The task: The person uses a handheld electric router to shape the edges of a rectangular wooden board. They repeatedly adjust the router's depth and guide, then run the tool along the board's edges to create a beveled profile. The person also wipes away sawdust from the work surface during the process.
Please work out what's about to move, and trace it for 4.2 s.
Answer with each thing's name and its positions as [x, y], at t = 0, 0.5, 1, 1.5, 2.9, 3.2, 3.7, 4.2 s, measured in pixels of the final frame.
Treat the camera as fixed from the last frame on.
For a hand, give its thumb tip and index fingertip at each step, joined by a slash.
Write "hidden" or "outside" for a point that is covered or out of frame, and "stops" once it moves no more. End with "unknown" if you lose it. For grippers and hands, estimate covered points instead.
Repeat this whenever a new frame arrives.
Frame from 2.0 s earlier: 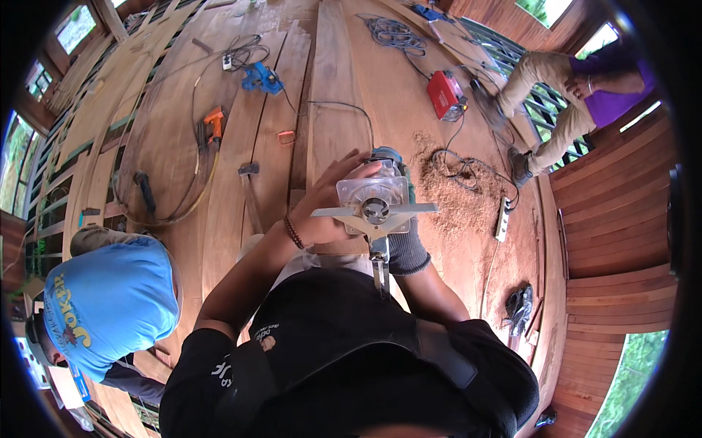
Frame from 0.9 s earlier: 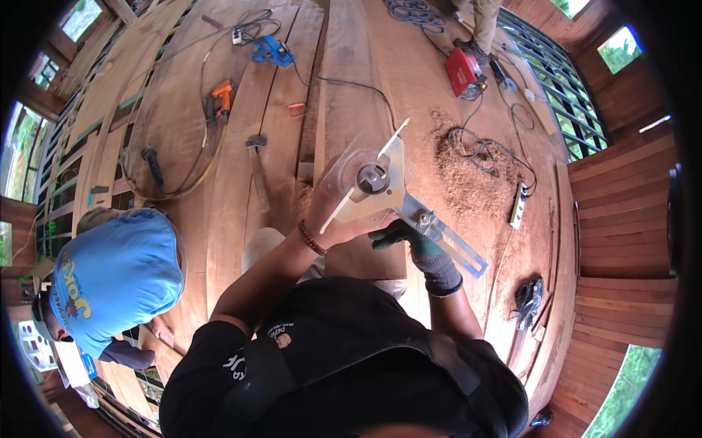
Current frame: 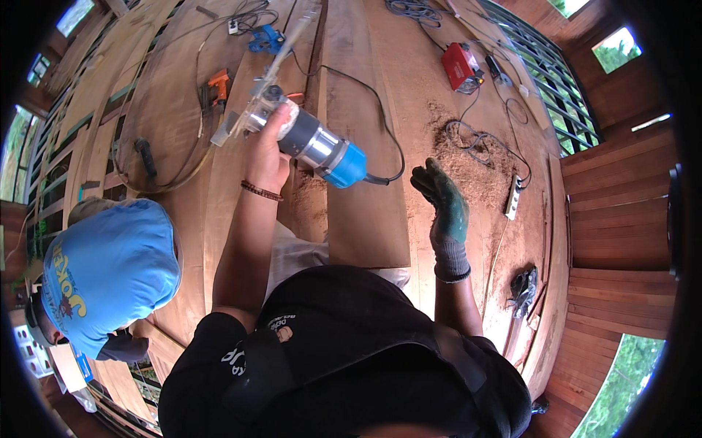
blue and silver trim router with edge guide: [304, 136] [275, 148] [261, 157] [279, 215] [274, 210] [261, 197] [261, 201] [273, 217]
left hand: [282, 106]/[286, 101] [239, 115]/[256, 116] [283, 192]/[263, 140] [288, 233]/[262, 198] [285, 230]/[259, 186] [271, 221]/[251, 176] [272, 228]/[254, 178] [286, 245]/[264, 191]
right hand: [446, 180]/[430, 161] [332, 189]/[329, 143] [300, 214]/[292, 160] [417, 225]/[426, 177] [333, 205]/[318, 171] [323, 204]/[294, 160] [336, 218]/[288, 168] [347, 230]/[303, 198]

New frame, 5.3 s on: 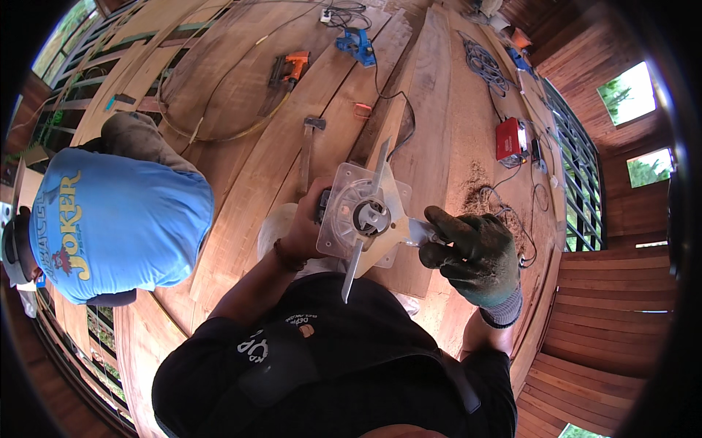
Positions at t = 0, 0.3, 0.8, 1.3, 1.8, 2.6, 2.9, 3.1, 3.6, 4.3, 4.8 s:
blue and silver trim router with edge guide: [363, 216] [368, 219] [368, 222] [372, 231] [373, 235] [373, 237] [370, 234] [373, 237] [370, 232] [377, 224] [383, 194]
left hand: [356, 241]/[347, 187] [357, 242]/[349, 191] [356, 244]/[350, 190] [334, 207]/[354, 194] [359, 242]/[354, 200] [359, 247]/[353, 200] [359, 237]/[350, 198] [367, 255]/[348, 199] [369, 248]/[349, 200] [374, 236]/[362, 198] [385, 215]/[366, 164]
right hand: [432, 259]/[436, 212] [430, 255]/[437, 217] [429, 258]/[436, 225] [439, 263]/[439, 234] [440, 275]/[439, 249] [427, 276]/[440, 230] [461, 256]/[465, 243] [451, 259]/[454, 250] [450, 235]/[443, 222] [435, 231]/[433, 216] [464, 233]/[434, 244]

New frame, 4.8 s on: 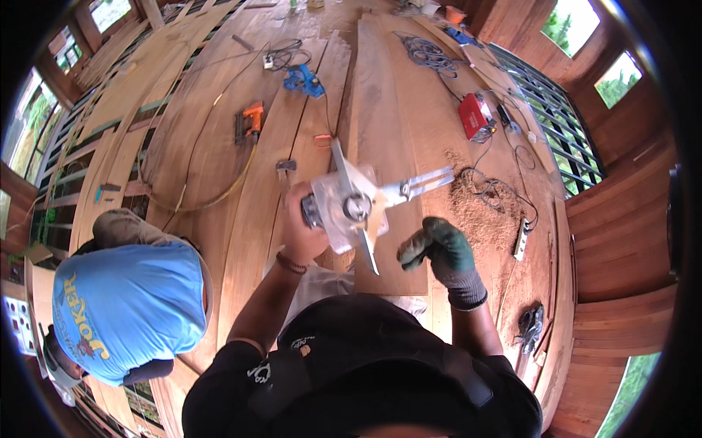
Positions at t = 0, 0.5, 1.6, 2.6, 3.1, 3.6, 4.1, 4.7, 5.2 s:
blue and silver trim router with edge guide: [342, 208] [341, 198] [392, 222] [504, 183] [483, 104] [470, 85] [443, 49] [445, 43] [454, 47]
long wooden board: [383, 131] [383, 131] [383, 131] [379, 170] [381, 129] [357, 109] [329, 85] [325, 76] [338, 74]
left hand: [350, 226]/[319, 186] [346, 202]/[339, 165] [361, 216]/[388, 184] [323, 246]/[340, 235] [277, 155]/[322, 133] [245, 125]/[292, 103] [217, 94]/[275, 79] [221, 84]/[276, 75] [230, 78]/[281, 72]
right hand: [430, 217]/[406, 237] [374, 210]/[339, 209] [430, 186]/[386, 189] [537, 173]/[508, 149] [519, 55]/[495, 41] [499, 12]/[472, 2] outside outside outside

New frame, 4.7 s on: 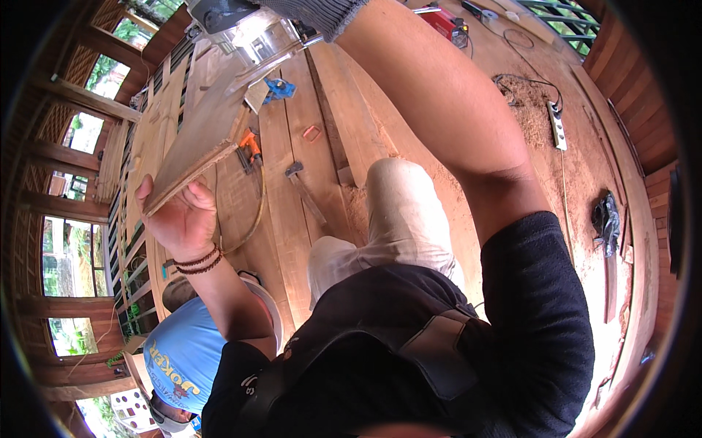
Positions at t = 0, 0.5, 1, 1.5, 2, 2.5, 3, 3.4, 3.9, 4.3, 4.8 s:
blue and silver trim router with edge guide: [244, 20] [252, 15] [275, 13] [302, 13] [318, 14] [422, 103] [447, 130] [443, 134] [451, 135] [463, 121] [440, 115]
long wooden board: [205, 118] [209, 111] [228, 107] [267, 105] [275, 108] [355, 140] [396, 178] [396, 178] [396, 178] [389, 170] [387, 166]
left hand: [145, 182]/[171, 150] [146, 176]/[172, 146] [157, 171]/[186, 135] [213, 185]/[236, 146] [229, 185]/[255, 146] [348, 231]/[364, 208] [367, 233]/[360, 241] [464, 121]/[444, 76] [457, 126]/[431, 85] [398, 186]/[375, 156] [395, 186]/[374, 155]
right hand: outside outside outside outside outside [410, 101]/[407, 81] [446, 129]/[443, 100] [441, 129]/[432, 83] [433, 142]/[448, 118] [450, 135]/[459, 117] [420, 123]/[433, 100]

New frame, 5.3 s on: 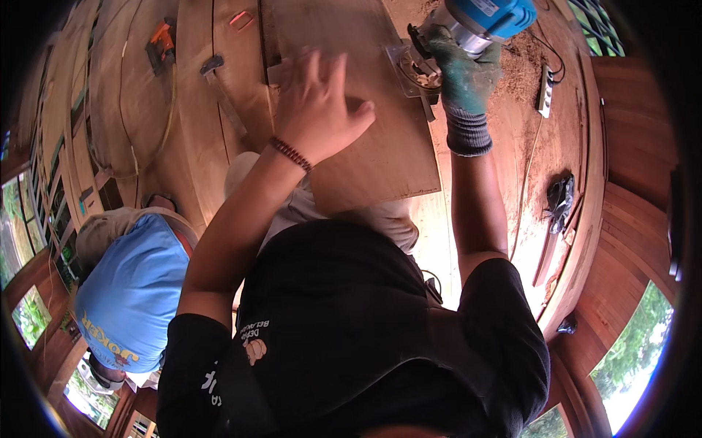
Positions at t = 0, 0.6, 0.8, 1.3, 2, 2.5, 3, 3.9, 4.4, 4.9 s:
blue and silver trim router with edge guide: [461, 35] [442, 30] [442, 27] [436, 20] [437, 20] [441, 18] [435, 16] [424, 28] [431, 23] [443, 30]
long wooden board: [346, 79] [342, 63] [343, 60] [342, 56] [338, 55] [348, 59] [352, 56] [346, 76] stops
left hand: [364, 104]/[346, 53] [387, 101]/[401, 57] [387, 99]/[401, 56] [385, 97]/[389, 48] [384, 98]/[384, 52] [378, 98]/[392, 56] [377, 101]/[385, 55] [380, 95]/[383, 65] [384, 93]/[384, 60] [382, 92]/[386, 67]
right hand: [433, 33]/[458, 15] [407, 24]/[440, 3] [409, 20]/[445, 3] [407, 13]/outside [405, 20]/[442, 3] [409, 20]/outside [405, 15]/outside [403, 37]/[421, 0] [415, 24]/outside [440, 25]/[434, 10]

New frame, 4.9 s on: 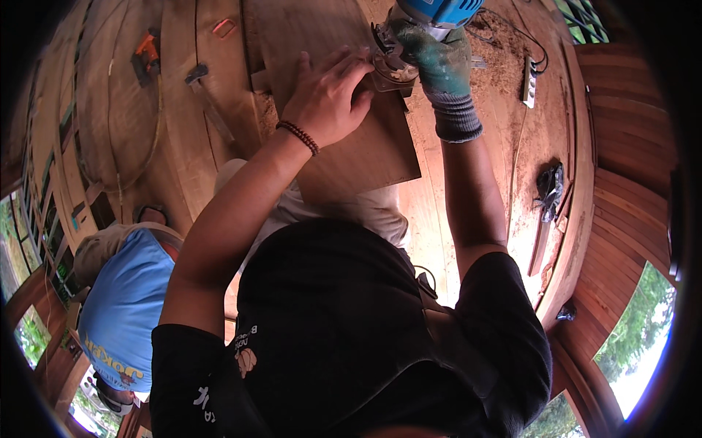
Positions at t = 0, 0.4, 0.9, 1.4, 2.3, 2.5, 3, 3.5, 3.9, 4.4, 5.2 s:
blue and silver trim router with edge guide: [422, 27] [421, 33] [424, 37] [477, 4] [530, 9] [494, 16] [470, 51] [472, 41] [429, 36] [446, 30] outside
long wooden board: [326, 74] [325, 74] [324, 72] [310, 24] outside [289, 7] [290, 15] [303, 21] [309, 31] [299, 40] [295, 8]
left hand: [365, 93]/[367, 68] [365, 93]/[368, 74] [364, 96]/[370, 76] [322, 83]/[307, 68] [265, 90]/[268, 96] [279, 103]/[279, 107] [288, 115]/[288, 125] [304, 94]/[314, 106] [307, 99]/[313, 112] [293, 105]/[300, 111] [289, 61]/[268, 56]
right hand: [419, 22]/[413, 8] [417, 32]/[409, 15] [400, 50]/[408, 27] [489, 5]/outside [545, 4]/outside [497, 17]/[488, 6] [468, 48]/[464, 43] [470, 39]/[475, 39] [422, 28]/[439, 28] [441, 20]/[458, 23] [381, 11]/[390, 0]

